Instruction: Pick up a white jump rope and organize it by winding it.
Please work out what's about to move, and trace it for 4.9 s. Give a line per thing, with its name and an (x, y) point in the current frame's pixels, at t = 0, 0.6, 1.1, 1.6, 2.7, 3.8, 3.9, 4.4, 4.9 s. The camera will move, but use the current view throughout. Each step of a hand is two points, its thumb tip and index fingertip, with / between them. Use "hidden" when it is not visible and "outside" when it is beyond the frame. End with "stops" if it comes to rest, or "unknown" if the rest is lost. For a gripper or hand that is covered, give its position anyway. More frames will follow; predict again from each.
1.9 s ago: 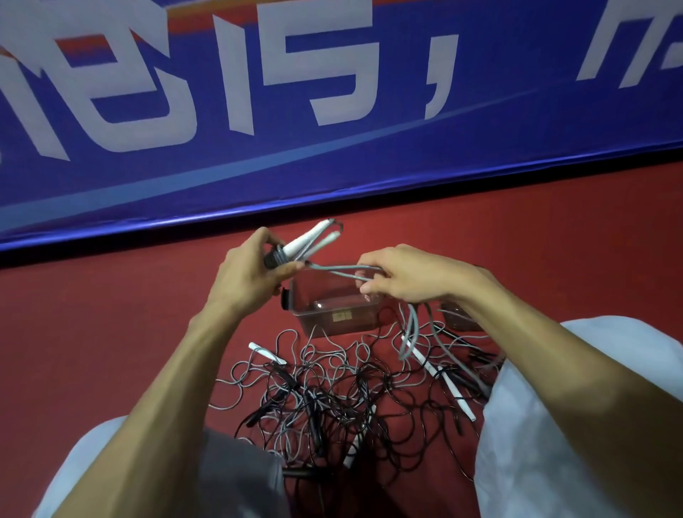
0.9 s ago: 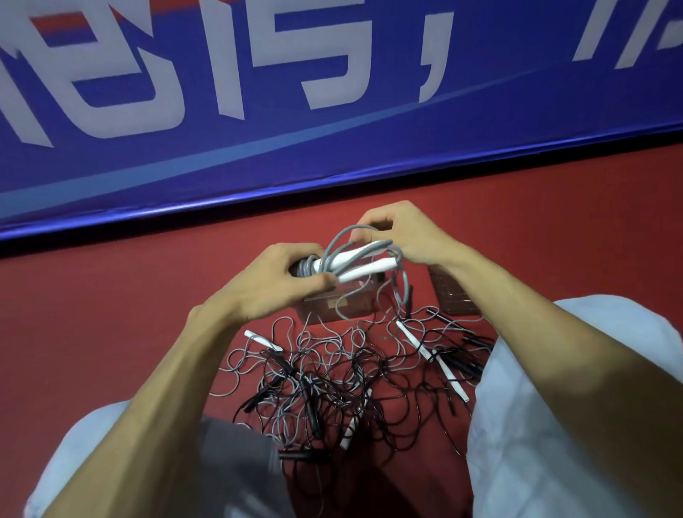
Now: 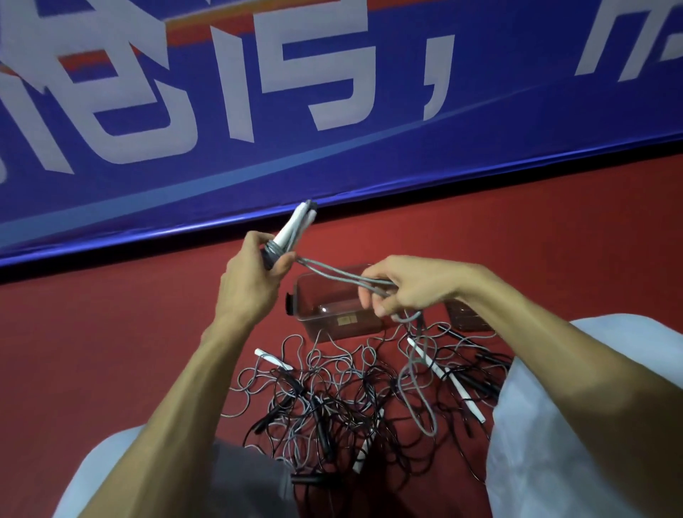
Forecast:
white-handled jump rope with gray cord: (286, 238) (350, 296) (337, 262) (303, 247) (369, 316) (327, 262) (327, 263) (311, 245) (334, 293)
left hand: (294, 250)/(277, 243) (359, 321)/(333, 300) (324, 259)/(340, 251) (300, 241)/(299, 242) (384, 334)/(352, 315) (333, 247)/(331, 246) (338, 254)/(332, 250) (328, 254)/(307, 250) (338, 302)/(339, 285)
right hand: (378, 312)/(366, 307) (356, 243)/(356, 243) (360, 256)/(355, 253) (368, 297)/(350, 283) (350, 286)/(361, 257) (355, 261)/(366, 282) (354, 266)/(367, 286) (353, 295)/(362, 294) (343, 279)/(363, 281)

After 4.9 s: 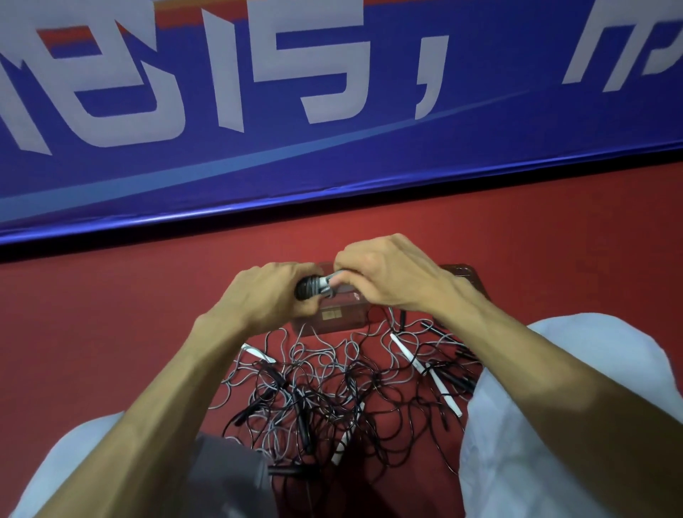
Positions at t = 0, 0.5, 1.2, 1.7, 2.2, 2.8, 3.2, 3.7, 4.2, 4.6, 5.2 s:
white-handled jump rope with gray cord: (318, 285) (342, 294) (308, 250) (299, 260) (338, 308) (315, 267) (299, 259) (302, 257) (317, 269) (317, 288) (325, 282)
left hand: (322, 294)/(324, 278) (360, 302)/(344, 292) (311, 235)/(319, 231) (308, 271)/(290, 252) (359, 328)/(327, 318) (325, 253)/(329, 212) (313, 234)/(314, 233) (315, 263)/(302, 252) (328, 263)/(321, 266) (326, 255)/(332, 268) (334, 246)/(334, 272)
right hand: (327, 272)/(348, 275) (334, 268)/(353, 245) (343, 234)/(349, 269) (334, 274)/(328, 273) (326, 279)/(335, 264) (341, 244)/(348, 269) (346, 256)/(347, 277) (343, 245)/(336, 241) (341, 234)/(345, 216) (348, 227)/(354, 216) (340, 251)/(349, 249)

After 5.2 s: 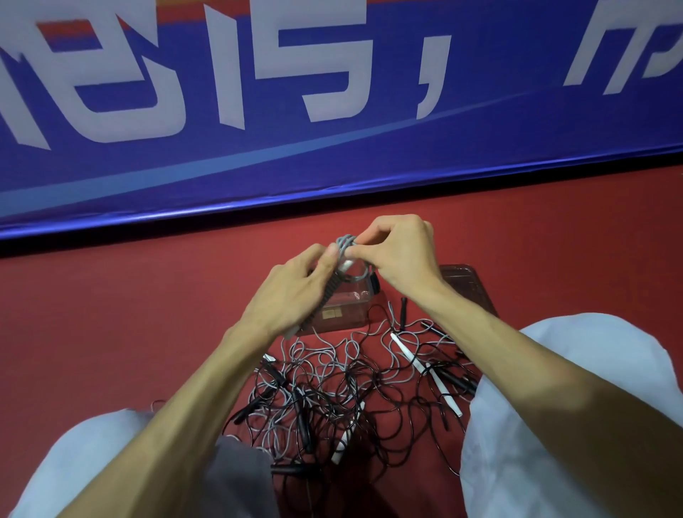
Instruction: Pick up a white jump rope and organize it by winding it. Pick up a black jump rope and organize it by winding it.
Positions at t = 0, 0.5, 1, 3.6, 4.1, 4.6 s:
white-handled jump rope with gray cord: (329, 280) (317, 283) (329, 273) hidden (514, 351) hidden
black-handled jump rope with gray cord: hidden hidden hidden (488, 346) (472, 338) (450, 326)
left hand: (339, 244)/(339, 270) (328, 243)/(338, 260) (339, 272)/(334, 264) (462, 341)/(474, 340) unknown

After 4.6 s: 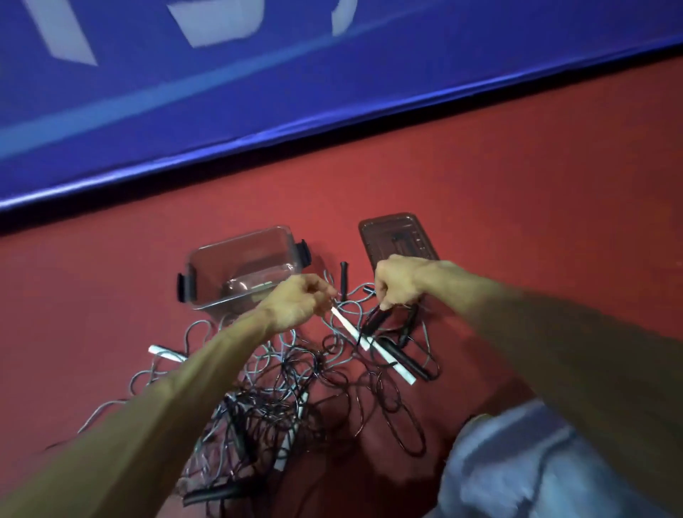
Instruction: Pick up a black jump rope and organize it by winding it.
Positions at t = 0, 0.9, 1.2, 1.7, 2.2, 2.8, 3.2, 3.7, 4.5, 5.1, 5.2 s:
black-handled jump rope with gray cord: (376, 319) outside outside (36, 310) (38, 312) outside (19, 319) (79, 313) outside (94, 298) (111, 284)
left hand: (319, 305)/(330, 304) (44, 203)/(28, 257) (2, 180)/(90, 215) (164, 281)/(175, 273) (155, 248)/(171, 265) outside (143, 240)/(169, 245) (187, 257)/(204, 275) outside (199, 242)/(217, 240) (208, 240)/(224, 240)
right hand: (383, 313)/(387, 308) (178, 239)/(166, 242) (231, 256)/(218, 267) (139, 179)/(119, 179) (220, 217)/(212, 207) (183, 289)/(162, 292) (155, 165)/(149, 159) (221, 134)/(224, 149) (175, 258)/(157, 266) (188, 106)/(195, 115) (207, 99)/(214, 110)

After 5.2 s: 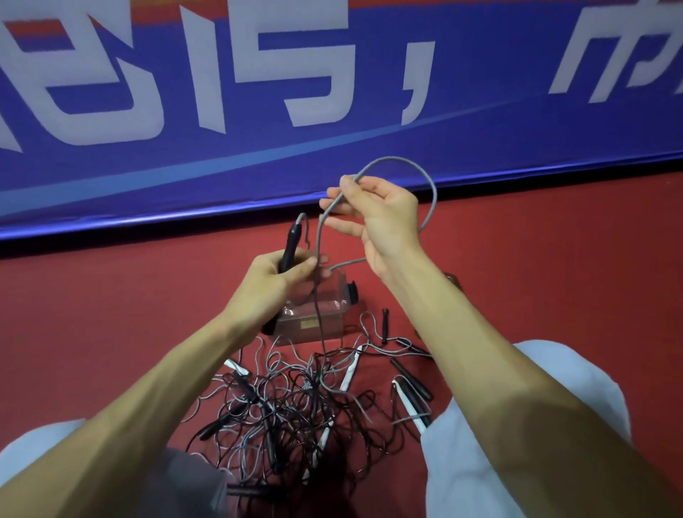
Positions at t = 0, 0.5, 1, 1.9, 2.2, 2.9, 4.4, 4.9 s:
black-handled jump rope with gray cord: (285, 269) (271, 246) (182, 226) (293, 291) (282, 275) (192, 240) (218, 251) (204, 256)
left hand: (316, 260)/(326, 261) (301, 230)/(305, 233) (187, 174)/(194, 176) (321, 289)/(331, 294) (314, 267)/(319, 275) (196, 186)/(208, 188) (231, 199)/(239, 198) (204, 206)/(217, 206)
right hand: (340, 180)/(342, 185) (351, 195)/(344, 222) (276, 270)/(268, 260) (353, 185)/(357, 186) (365, 191)/(364, 198) (272, 283)/(262, 278) (309, 283)/(285, 282) (298, 256)/(294, 251)

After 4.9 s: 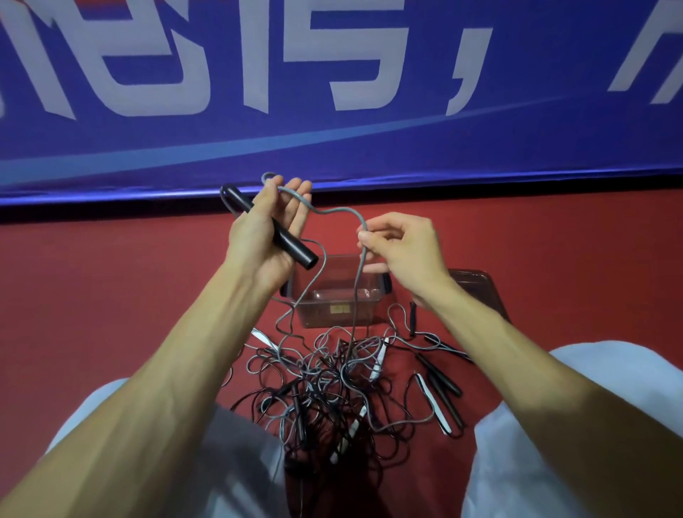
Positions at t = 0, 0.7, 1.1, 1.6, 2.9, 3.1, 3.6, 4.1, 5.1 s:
black-handled jump rope with gray cord: (273, 229) (347, 265) (329, 239) (261, 212) (322, 236) (296, 221) (294, 237) (352, 270) (277, 224)
left hand: (278, 179)/(290, 180) (377, 259)/(386, 267) (362, 213)/(373, 219) (272, 160)/(287, 162) (354, 203)/(364, 209) (319, 176)/(328, 181) (306, 188)/(322, 192) (383, 258)/(395, 257) (277, 166)/(295, 171)
right hand: (361, 237)/(359, 232) (424, 178)/(427, 184) (399, 204)/(395, 206) (327, 263)/(322, 256) (396, 211)/(389, 206) (377, 251)/(354, 240) (357, 241)/(359, 229) (430, 159)/(444, 155) (356, 268)/(334, 263)

